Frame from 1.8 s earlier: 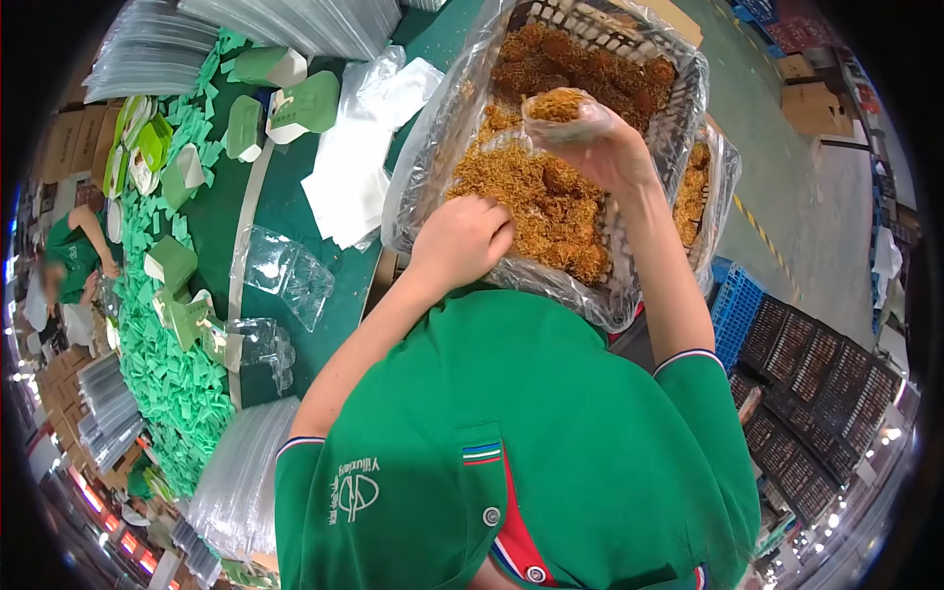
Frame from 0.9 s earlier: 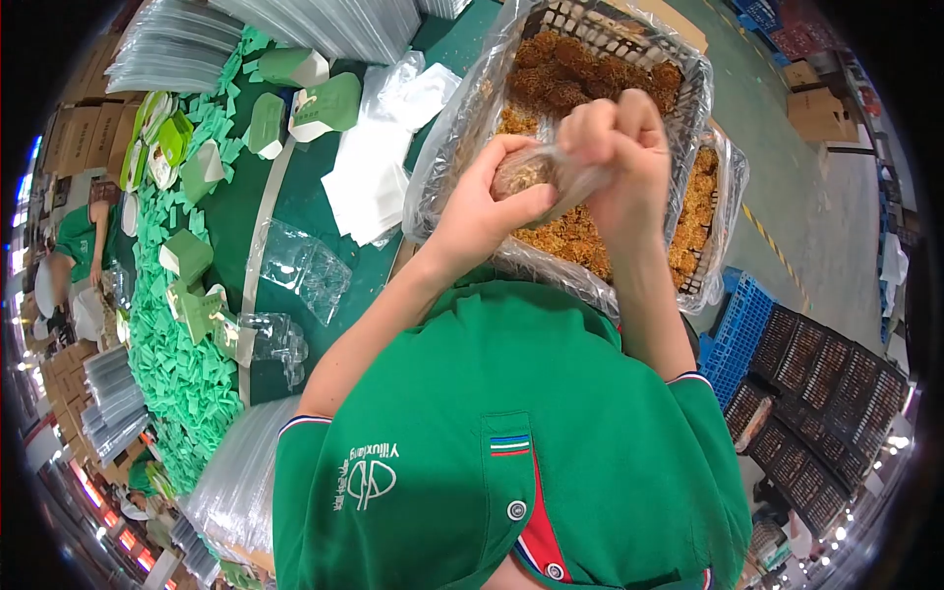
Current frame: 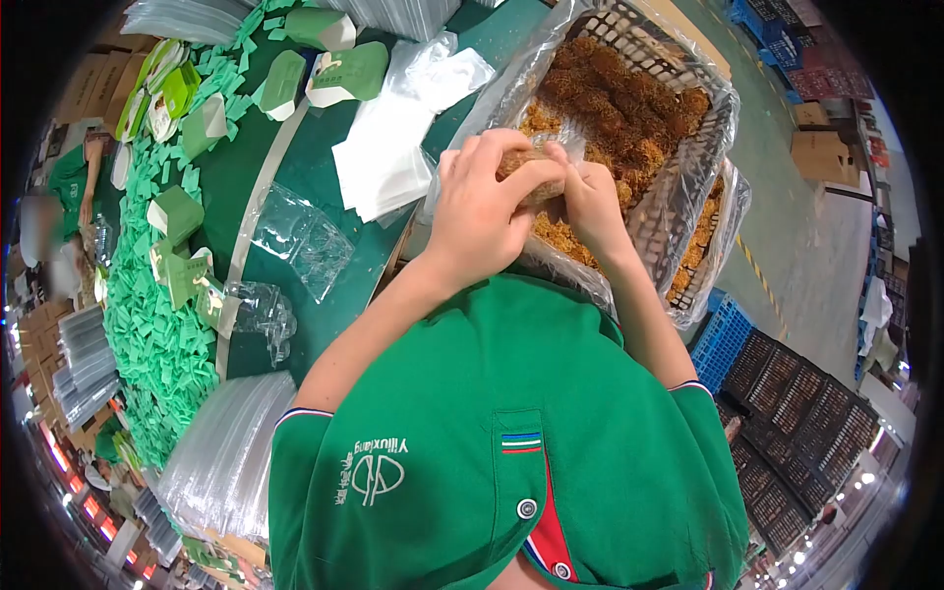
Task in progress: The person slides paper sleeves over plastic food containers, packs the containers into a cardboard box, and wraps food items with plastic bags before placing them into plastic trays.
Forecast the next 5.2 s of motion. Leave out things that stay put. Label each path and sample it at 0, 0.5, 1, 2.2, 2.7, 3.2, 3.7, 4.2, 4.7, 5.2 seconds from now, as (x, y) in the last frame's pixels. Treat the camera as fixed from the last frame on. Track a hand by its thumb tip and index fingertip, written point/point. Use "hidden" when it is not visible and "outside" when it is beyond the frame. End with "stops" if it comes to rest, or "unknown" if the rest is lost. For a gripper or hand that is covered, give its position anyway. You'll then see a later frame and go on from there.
golden food ball in a clear bag: (531, 174) (491, 212) (292, 233) hidden (304, 225) stops
bunch of clear plastic bags: (422, 66) (422, 66) (422, 66) (422, 66) (422, 66) (385, 56) (339, 78) (502, 101) (540, 110) (549, 111)
left hand: (554, 195)/(538, 155) (508, 243)/(463, 190) (300, 223)/(276, 231) (320, 196)/(308, 190) (420, 106)/(423, 91) (367, 82)/(360, 68) (304, 108)/(300, 96) (408, 103)/(428, 78) (490, 111)/(494, 78) (452, 86)/(479, 78)
right hand: (551, 148)/(544, 192) (513, 154)/(494, 192) (431, 196)/(450, 229) (461, 202)/(473, 222) (550, 219)/(559, 239) (579, 210)/(576, 234) (551, 196)/(551, 220) (561, 139)/(561, 91) (586, 136)/(577, 114) (610, 126)/(602, 103)

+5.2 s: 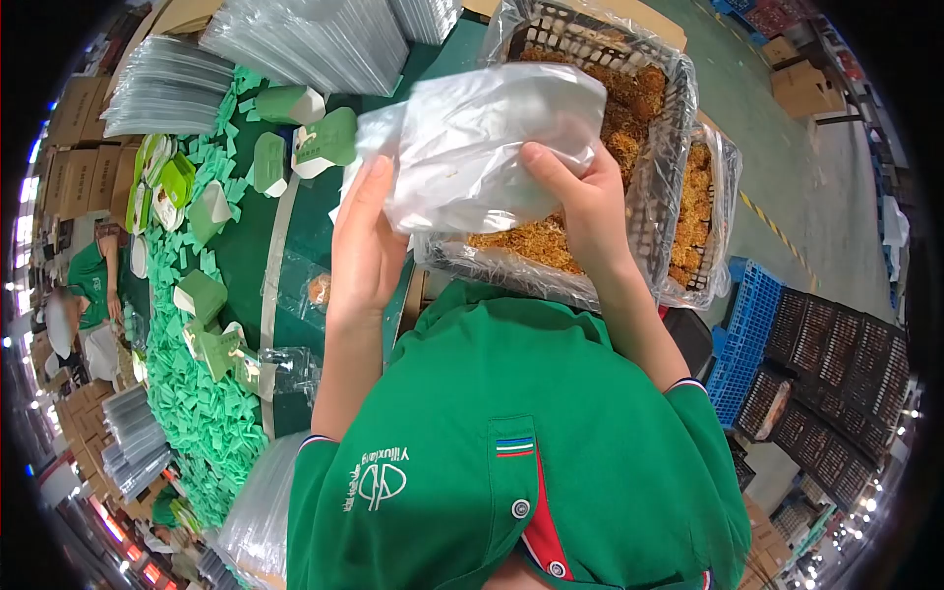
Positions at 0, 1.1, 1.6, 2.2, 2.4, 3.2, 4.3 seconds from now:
golden-brown food ball: hidden (649, 86) (649, 86) (649, 86) (649, 86) (644, 75) (655, 119)
bunch of clear plastic bags: (487, 147) (425, 209) (429, 217) (516, 257) (497, 231) (521, 239) (512, 220)
clear plastic bag: hidden hidden hidden (483, 188) (569, 144) (651, 80) (629, 134)
left hand: (384, 161)/(412, 140) (425, 181)/(434, 170) (402, 189)/(417, 177) (536, 249)/(526, 240) (526, 222)/(528, 209) (526, 232)/(517, 232) (525, 221)/(523, 213)
right hand: (531, 150)/(524, 127) (456, 193)/(461, 195) (524, 174)/(529, 159) (479, 218)/(464, 199) (553, 120)/(533, 127) (643, 82)/(644, 69) (635, 131)/(611, 107)

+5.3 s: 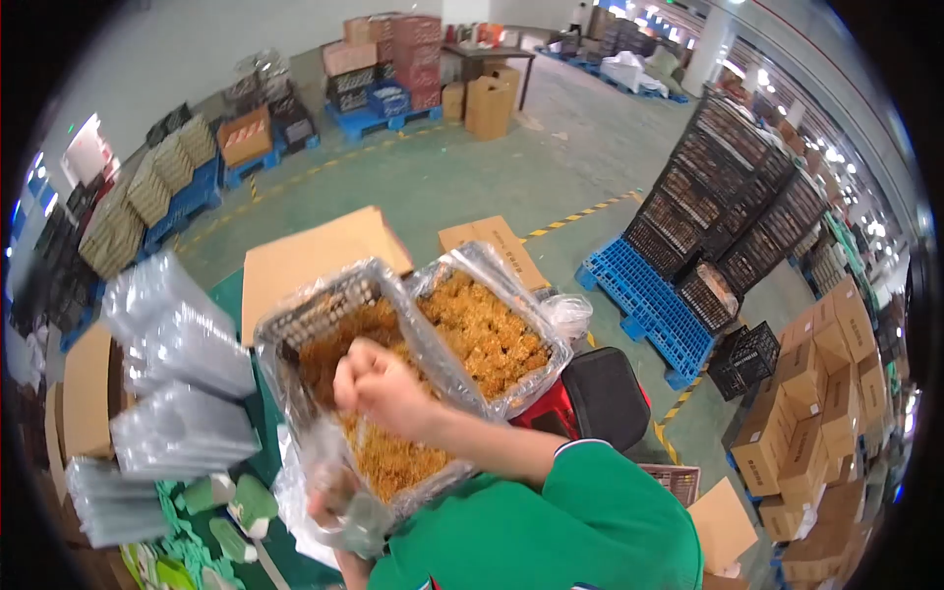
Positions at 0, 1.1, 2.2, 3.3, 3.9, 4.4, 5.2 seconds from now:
golden-brown food ball: (333, 494) (351, 568) outside stops
bunch of clear plastic bags: (363, 528) outside outside (294, 562) (300, 589) (309, 573) (327, 583)
clear plastic bag: (327, 465) (355, 551) outside stops
left hand: (312, 489)/(329, 455) (344, 578)/(327, 584) outside (271, 577)/(260, 563) outside/(304, 570) (312, 565)/(311, 554) (298, 558)/(310, 544)
right hand: (353, 393)/(370, 381) (325, 566)/(341, 564) (326, 587)/(335, 585) (291, 529)/(300, 528) (303, 535)/(308, 530) (307, 519)/(314, 517) (314, 515)/(321, 511)

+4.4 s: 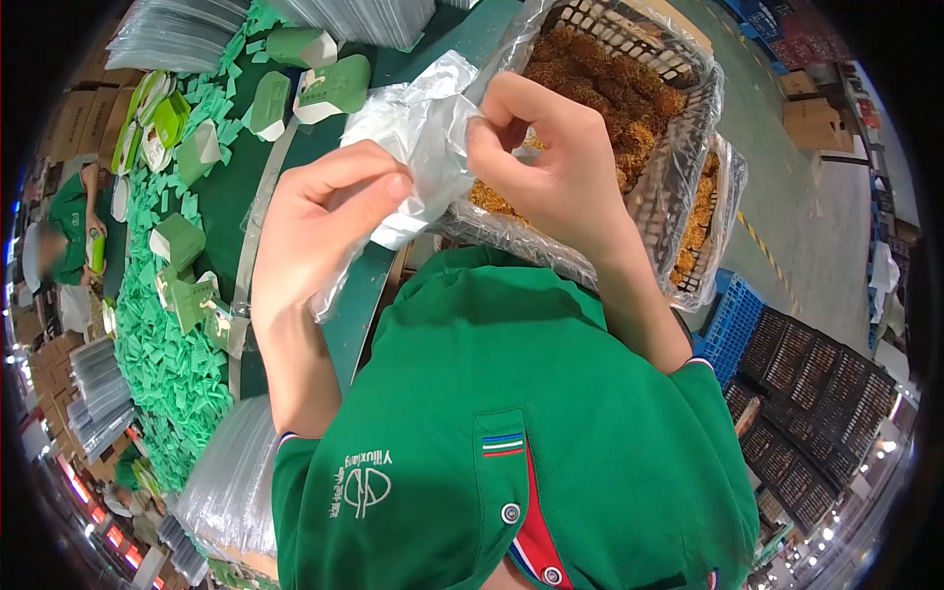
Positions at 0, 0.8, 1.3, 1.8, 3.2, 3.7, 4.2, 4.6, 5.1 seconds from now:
bunch of clear plastic bags: (376, 199) (379, 238) (389, 223) (401, 228) (468, 253) (414, 228) (387, 217) (362, 227) (374, 215)
clear plastic bag: (431, 155) (440, 173) (442, 140) (456, 186) (435, 181) (574, 92) hidden hidden hidden
left hand: (407, 194)/(409, 178) (396, 165)/(418, 165) (387, 177)/(392, 146) (390, 169)/(414, 157) (480, 223)/(464, 221) (403, 250)/(374, 254) (381, 233)/(353, 246) (361, 232)/(337, 246) (375, 225)/(347, 242)
right hand: (483, 134)/(502, 143) (491, 142)/(512, 147) (572, 113)/(580, 111) (525, 176)/(540, 139) (412, 218)/(405, 207) (602, 76)/(556, 70) (553, 193)/(557, 198) (542, 217)/(556, 225) (560, 221)/(578, 226)

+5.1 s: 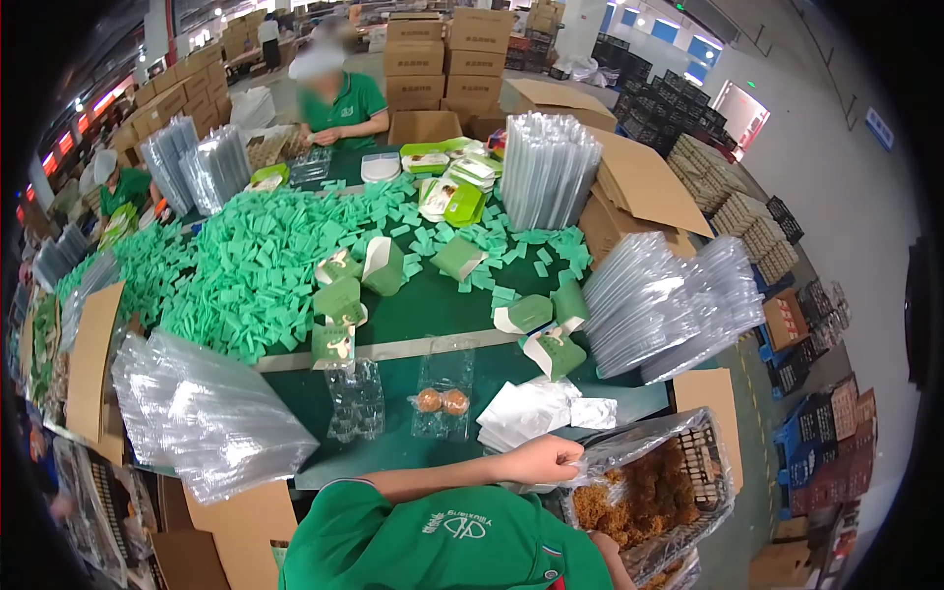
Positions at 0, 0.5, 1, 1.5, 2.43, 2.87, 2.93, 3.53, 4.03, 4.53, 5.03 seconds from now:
golden-brown food ball: hidden hidden hidden hidden (635, 522) (648, 484) (645, 480) (642, 470) (642, 474) (606, 478) (530, 465)
bunch of clear plastic bags: (580, 469) (569, 477) (568, 485) (564, 488) (565, 479) (590, 509) (588, 508) (598, 510) (607, 504) (581, 512) (507, 502)
clear plastic bag: hidden hidden hidden hidden (635, 522) (653, 489) (650, 485) (657, 475) (659, 479) (614, 477) (534, 464)
left hand: (573, 472)/(555, 464) (568, 475)/(550, 468) (567, 485)/(550, 481) (565, 489)/(545, 485) (569, 480)/(553, 476) (636, 500)/(634, 477) (639, 499)/(637, 474) (641, 494)/(647, 462) (649, 483)/(644, 473) (606, 499)/(614, 469) (543, 474)/(540, 451)
right hand: (578, 538)/(582, 548) (591, 544)/(593, 546) (603, 537)/(608, 542) (593, 535)/(619, 539) (630, 513)/(631, 513) (673, 487)/(662, 469) (667, 485)/(656, 469) (690, 475)/(685, 485) (672, 493)/(675, 469) (638, 464)/(621, 480) (553, 446)/(541, 461)

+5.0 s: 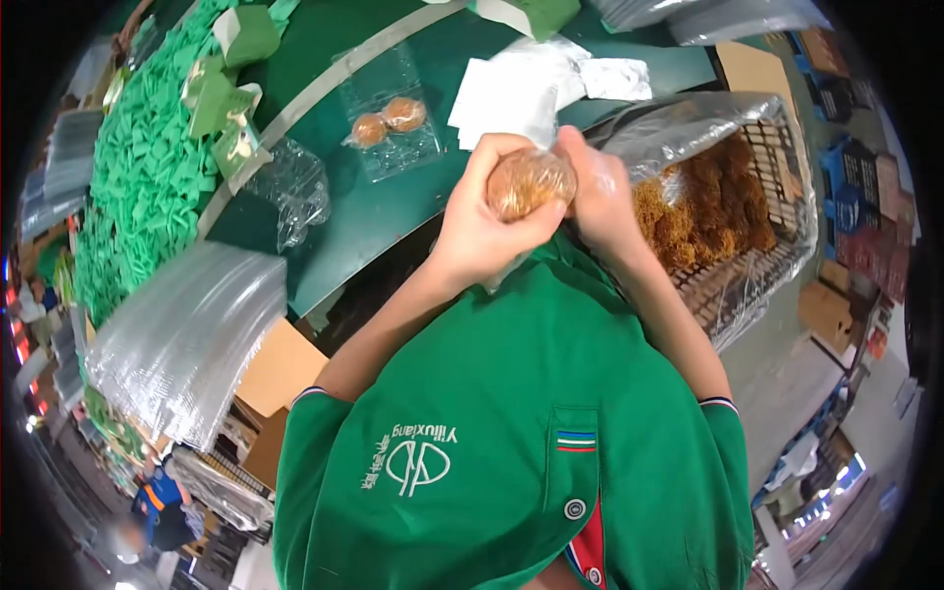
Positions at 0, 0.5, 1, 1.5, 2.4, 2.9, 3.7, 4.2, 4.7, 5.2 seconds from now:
golden-brown food ball: (529, 186) (418, 144) (421, 130) hidden hidden hidden hidden hidden hidden hidden
bunch of clear plastic bags: (501, 274) (377, 160) (401, 181) (529, 162) (656, 142) (631, 135) (645, 161) (645, 168) (642, 162) (664, 176)
clear plastic bag: (537, 181) (418, 144) (421, 130) hidden hidden hidden hidden hidden hidden hidden
left hand: (555, 204)/(537, 159) (433, 146)/(411, 131) (406, 115)/(396, 82) (551, 59)/(562, 9) (611, 70)/(628, 57) (646, 106)/(635, 105) (630, 84)/(611, 111) (615, 82)/(594, 110) (608, 87)/(587, 109) (619, 88)/(597, 106)
right hand: (561, 142)/(548, 173) (478, 145)/(479, 162) (524, 125)/(508, 134) (640, 122)/(626, 105) (723, 136)/(699, 151) (685, 153)/(703, 146) (707, 159)/(686, 154) (752, 167)/(702, 159) (712, 179)/(699, 186) (745, 219)/(729, 215)

